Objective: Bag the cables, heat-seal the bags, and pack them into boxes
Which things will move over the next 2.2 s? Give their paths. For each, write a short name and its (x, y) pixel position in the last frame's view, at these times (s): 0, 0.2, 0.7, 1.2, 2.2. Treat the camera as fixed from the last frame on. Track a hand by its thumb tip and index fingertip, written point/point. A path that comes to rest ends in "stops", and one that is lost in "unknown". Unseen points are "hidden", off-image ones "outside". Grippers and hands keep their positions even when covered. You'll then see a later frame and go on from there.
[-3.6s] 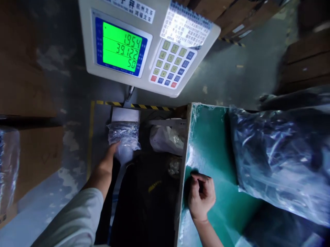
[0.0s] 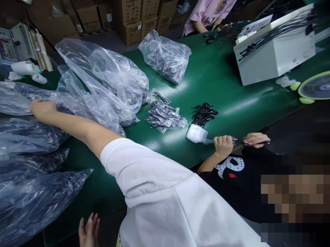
clear plastic bag of packed cables: hidden hidden (38, 116) (32, 115) (19, 125)
open clear plastic bag of packed cables: (36, 202) (36, 202) (36, 202) (36, 202) (83, 172)
left hand: (90, 218)/(83, 217) (65, 224)/(63, 219) (30, 219)/(29, 217) (18, 244)/(25, 233) unknown

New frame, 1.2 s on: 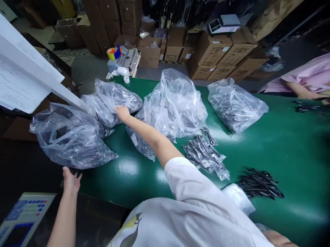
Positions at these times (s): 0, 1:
open clear plastic bag of packed cables: (77, 144) (121, 149)
right hand: (120, 111)/(116, 107) (122, 166)/(118, 163)

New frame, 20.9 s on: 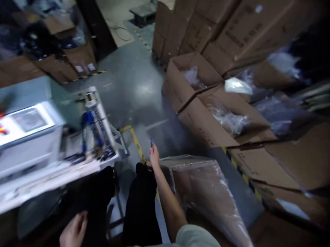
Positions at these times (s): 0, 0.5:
small blue pen-like tool: (151, 143) (90, 116)
right hand: (149, 148)/(148, 145) (89, 120)/(88, 109)

